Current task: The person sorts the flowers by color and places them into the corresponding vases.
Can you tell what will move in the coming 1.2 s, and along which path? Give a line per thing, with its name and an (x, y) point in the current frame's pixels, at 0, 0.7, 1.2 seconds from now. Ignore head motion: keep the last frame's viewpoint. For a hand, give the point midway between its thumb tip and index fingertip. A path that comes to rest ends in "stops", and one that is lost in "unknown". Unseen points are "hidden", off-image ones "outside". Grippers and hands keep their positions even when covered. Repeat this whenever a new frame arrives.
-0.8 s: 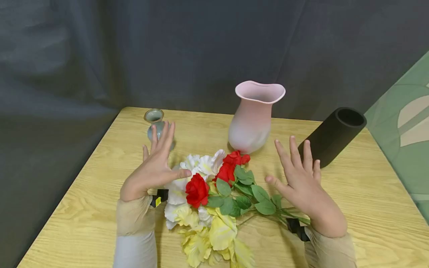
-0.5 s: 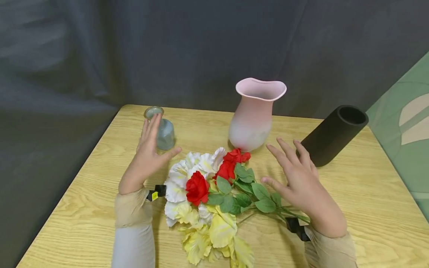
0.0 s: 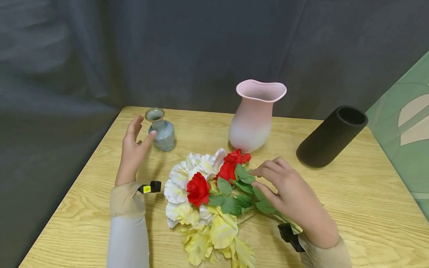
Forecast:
left hand: (152, 122) (160, 124) (162, 127)
right hand: (255, 180) (243, 221) (243, 228)

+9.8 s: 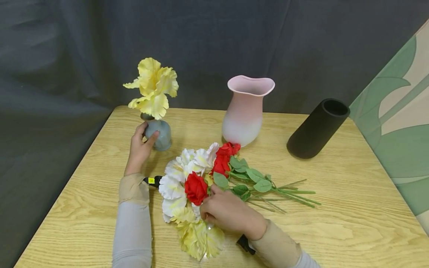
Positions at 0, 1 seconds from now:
yellow artificial flower: (200, 238) (184, 213)
right hand: (213, 220) (205, 213)

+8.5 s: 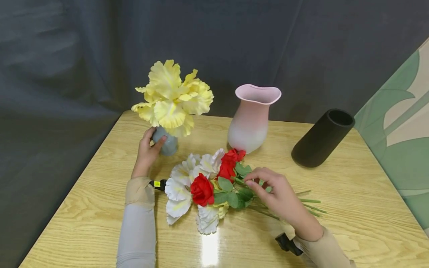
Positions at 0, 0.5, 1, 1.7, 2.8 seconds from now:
yellow artificial flower: (221, 209) (221, 209) (221, 209) (223, 195) (222, 196)
red artificial rose: (202, 190) (202, 190) (204, 176) stops
right hand: (249, 183) (241, 222) (242, 206) (243, 199) (239, 196)

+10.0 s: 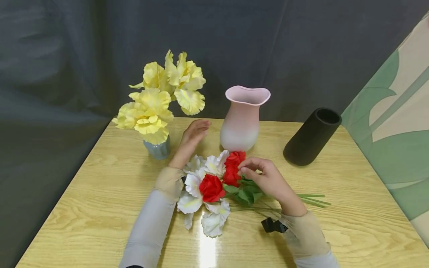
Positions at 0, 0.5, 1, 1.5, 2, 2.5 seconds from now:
white artificial flower: (215, 219) (215, 219) (215, 219) (215, 219) (231, 212) (238, 206)
left hand: (212, 126) (229, 129) (235, 129) (236, 128) stops
right hand: (245, 170) (237, 198) (250, 205) (260, 212) (252, 211) (255, 211)

